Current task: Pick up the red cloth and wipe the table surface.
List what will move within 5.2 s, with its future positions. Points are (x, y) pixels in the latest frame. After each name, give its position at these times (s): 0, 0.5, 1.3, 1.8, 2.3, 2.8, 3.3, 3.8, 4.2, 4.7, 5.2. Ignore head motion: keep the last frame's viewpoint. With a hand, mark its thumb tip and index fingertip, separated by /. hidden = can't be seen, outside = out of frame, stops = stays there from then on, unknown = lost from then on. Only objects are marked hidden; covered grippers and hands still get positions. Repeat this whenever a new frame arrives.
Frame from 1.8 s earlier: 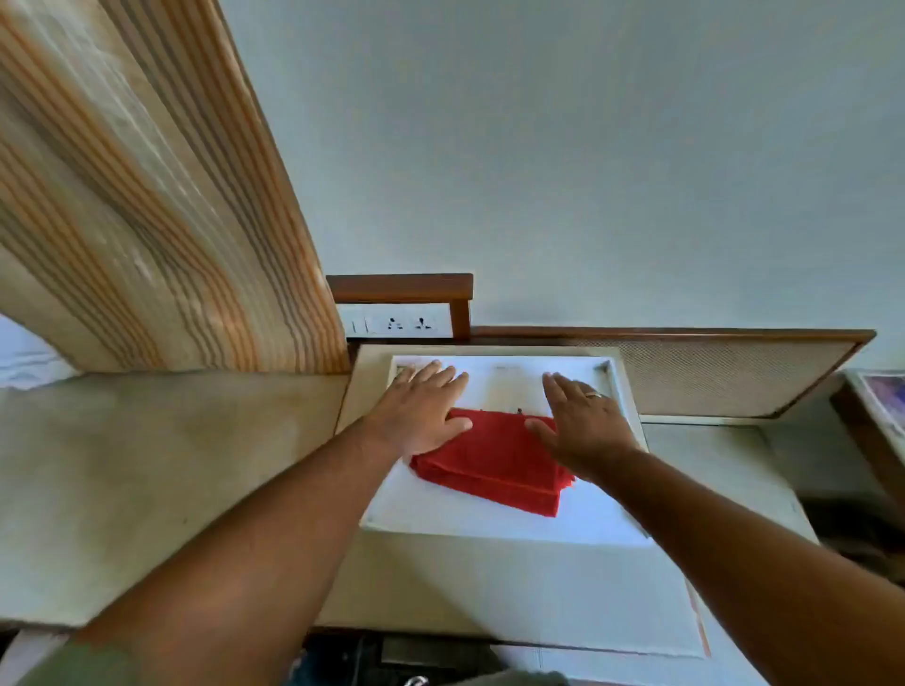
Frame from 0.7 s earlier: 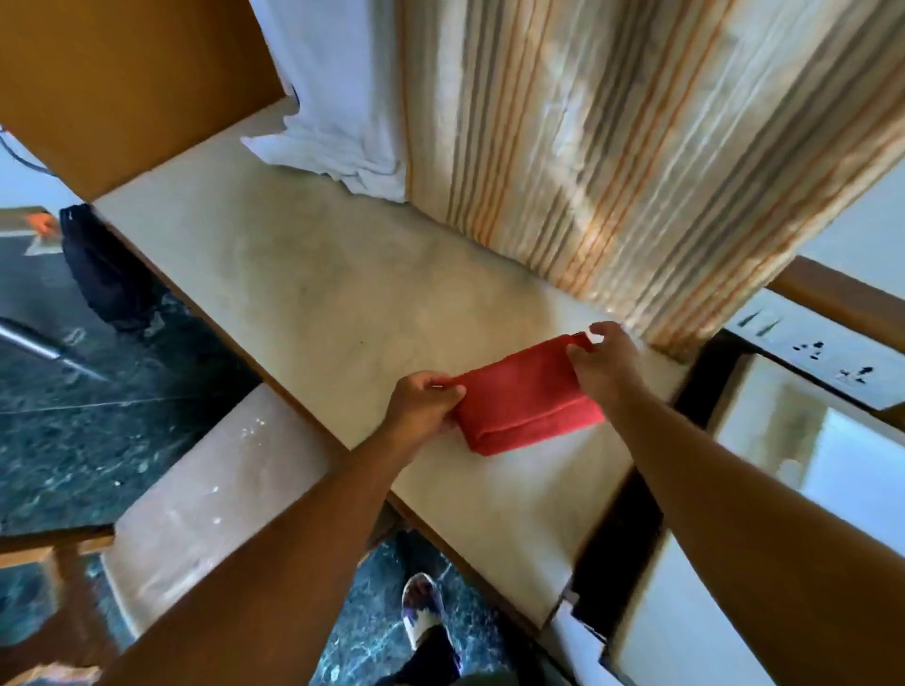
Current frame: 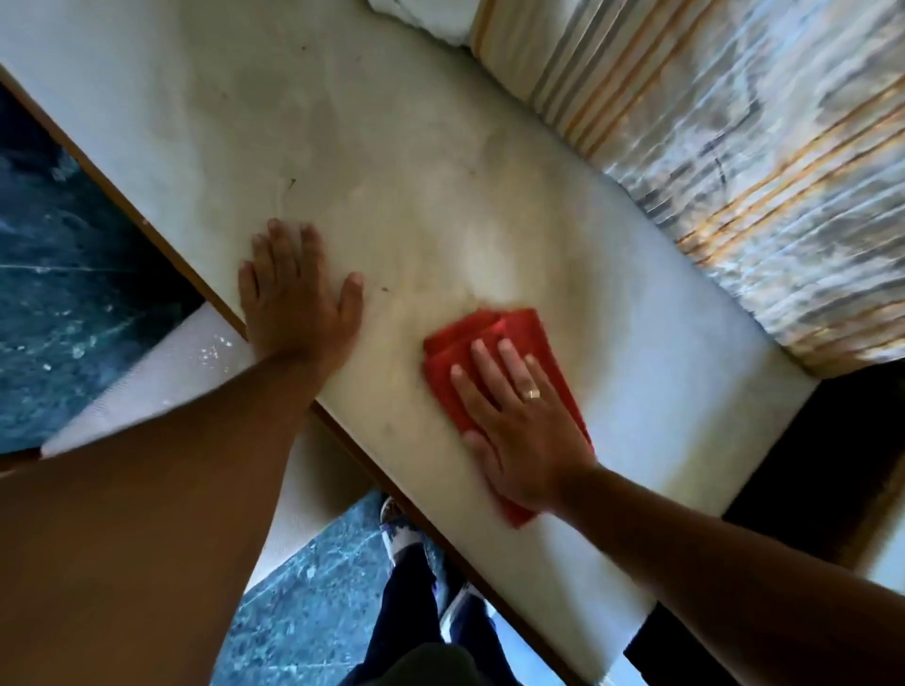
red cloth: (506, 407) (514, 393) (494, 214) (436, 351) (379, 325) (350, 253) (382, 208) (399, 96) (377, 99) (356, 188) (332, 102)
left hand: (350, 279)/(303, 230) (351, 277)/(304, 230) (350, 276)/(302, 230) (286, 245)/(240, 205) (200, 98)/(139, 42) (199, 85)/(155, 35) (197, 87)/(155, 37) (196, 80)/(156, 38) (200, 85)/(158, 39) (138, 42)/outside (137, 37)/outside
right hand: (470, 422)/(464, 359) (491, 418)/(462, 369) (455, 215)/(447, 180) (406, 379)/(376, 331) (353, 349)/(325, 295) (316, 261)/(313, 212) (354, 212)/(352, 170) (365, 84)/(377, 41) (344, 94)/(343, 62) (314, 195)/(295, 145) (291, 92)/(290, 42)

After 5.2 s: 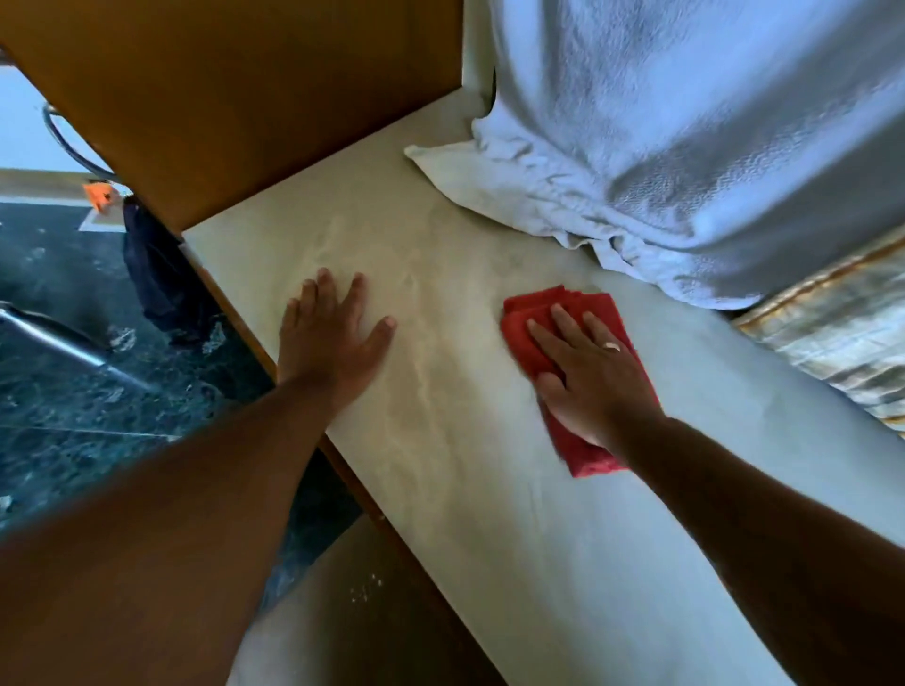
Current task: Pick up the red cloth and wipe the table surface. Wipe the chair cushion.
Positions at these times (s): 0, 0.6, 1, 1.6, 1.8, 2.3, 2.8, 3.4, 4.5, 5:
red cloth: (581, 376) (584, 324) (667, 472) (538, 570) (568, 584) (403, 669) (378, 651) (387, 679) (387, 575) outside
left hand: (388, 318)/(355, 274) (384, 319)/(356, 274) (383, 320)/(356, 278) (551, 462)/(542, 401) (548, 552)/(536, 471) (314, 672)/(333, 612) (325, 643)/(329, 620) (244, 661)/(223, 631) (244, 659)/(227, 631) (238, 675)/(208, 643)
right hand: (540, 370)/(534, 317) (541, 316)/(548, 273) (629, 488)/(595, 422) (565, 568)/(558, 484) (615, 631)/(652, 560) (476, 680)/(471, 602) (432, 659)/(436, 639) (380, 679)/(377, 633) (375, 563)/(372, 534) outside/(342, 648)

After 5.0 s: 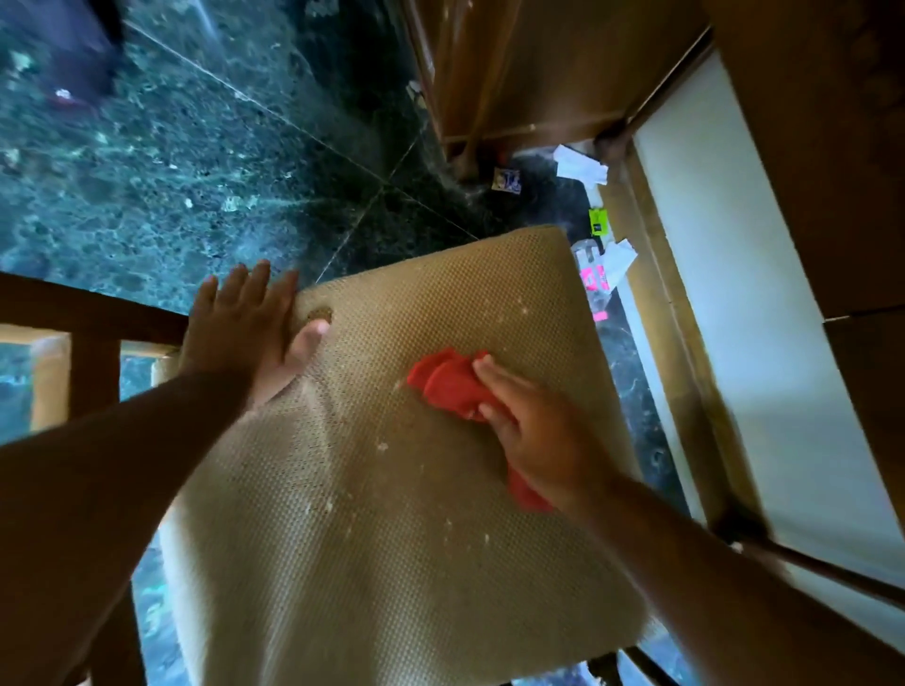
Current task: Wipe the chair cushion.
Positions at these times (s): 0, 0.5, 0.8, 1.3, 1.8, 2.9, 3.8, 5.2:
red cloth: (488, 417) (538, 303) (465, 384) (471, 280) (464, 355) (439, 355) (419, 561) (368, 560)
left hand: (320, 321)/(282, 276) (300, 333)/(271, 284) (298, 332)/(271, 286) (295, 334)/(270, 286) (290, 333)/(269, 286) (293, 294)/(279, 262) (311, 370)/(282, 306) (307, 393)/(273, 327)
right hand: (479, 400)/(477, 350) (523, 280)/(535, 235) (431, 397)/(411, 374) (444, 233)/(440, 208) (438, 336)/(448, 294) (415, 324)/(412, 270) (383, 602)/(354, 586) (318, 567)/(299, 561)

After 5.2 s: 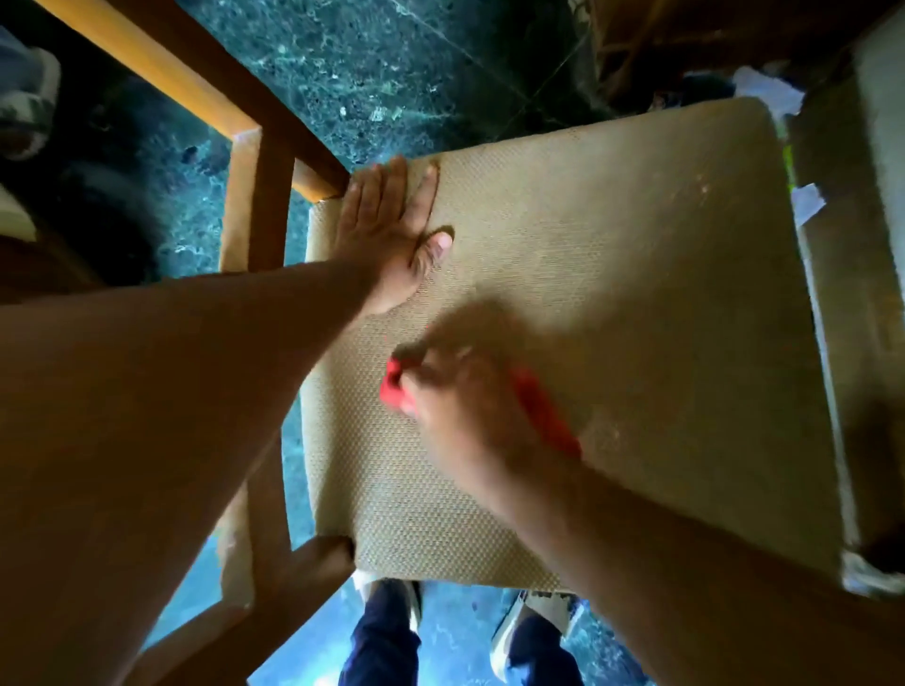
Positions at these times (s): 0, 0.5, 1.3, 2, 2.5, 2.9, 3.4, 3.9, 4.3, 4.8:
red cloth: (484, 402) (500, 386) (596, 453) (567, 511) (793, 190) (708, 231) (803, 169) (599, 385) (559, 240) (823, 388)
left hand: (445, 235)/(422, 168) (446, 238)/(426, 172) (468, 239)/(438, 172) (499, 266)/(481, 199) (496, 264)/(478, 199) (494, 266)/(477, 202) (457, 259)/(419, 192) (455, 262)/(421, 192) (432, 251)/(419, 190) (490, 277)/(451, 212)
right hand: (435, 392)/(416, 387) (461, 370)/(449, 366) (573, 406)/(569, 362) (529, 544)/(499, 488) (785, 177)/(862, 70) (714, 220)/(705, 181) (831, 128)/(797, 118) (605, 357)/(558, 300) (528, 255)/(525, 193) (811, 403)/(822, 307)

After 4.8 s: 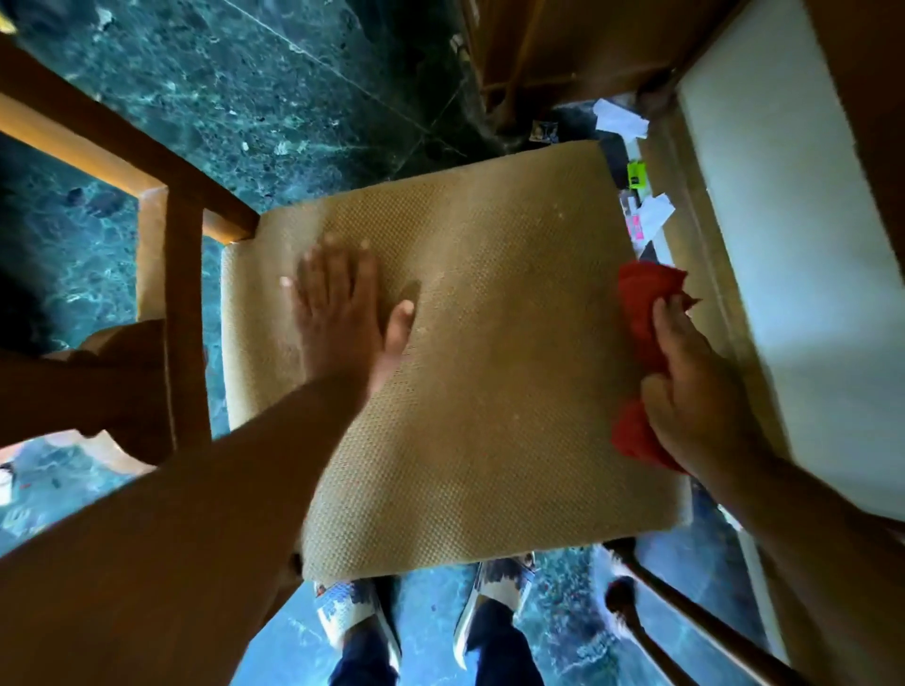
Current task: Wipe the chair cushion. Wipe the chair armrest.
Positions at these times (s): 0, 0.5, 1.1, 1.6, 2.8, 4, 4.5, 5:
red cloth: (651, 361) (520, 495) (505, 463) (531, 477) (517, 449) hidden hidden hidden
left hand: (400, 301)/(359, 248) (410, 310)/(381, 259) (408, 310)/(381, 258) (409, 311)/(381, 259) (388, 307)/(384, 243) unknown
right hand: (644, 373)/(643, 301) (519, 518)/(481, 466) (468, 450)/(476, 452) (490, 463)/(495, 471) (496, 413)/(478, 400) unknown

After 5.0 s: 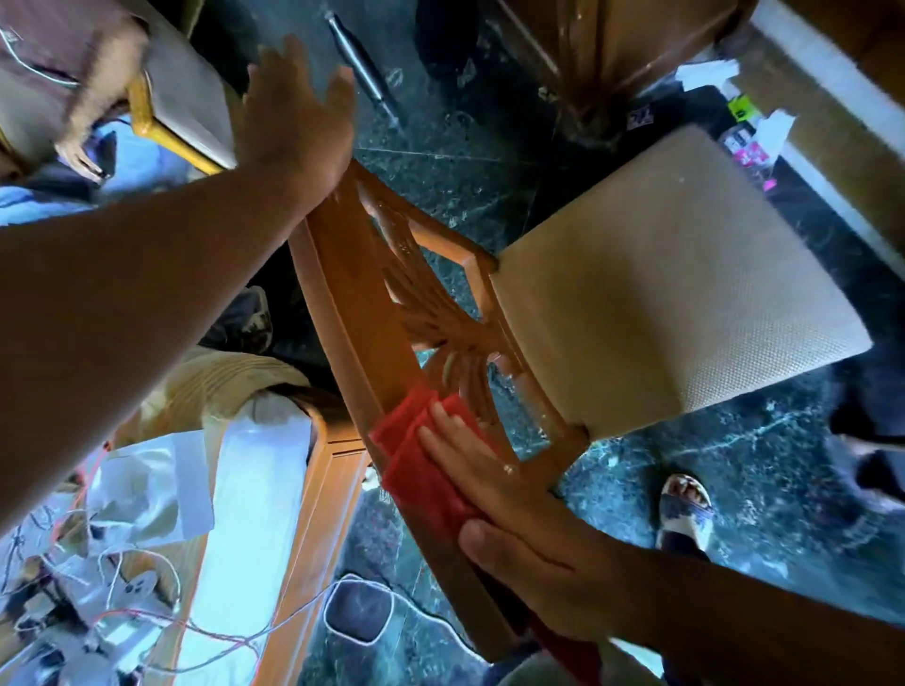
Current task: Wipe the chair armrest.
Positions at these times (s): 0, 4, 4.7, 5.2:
red cloth: (474, 521) hidden (362, 428) (537, 589)

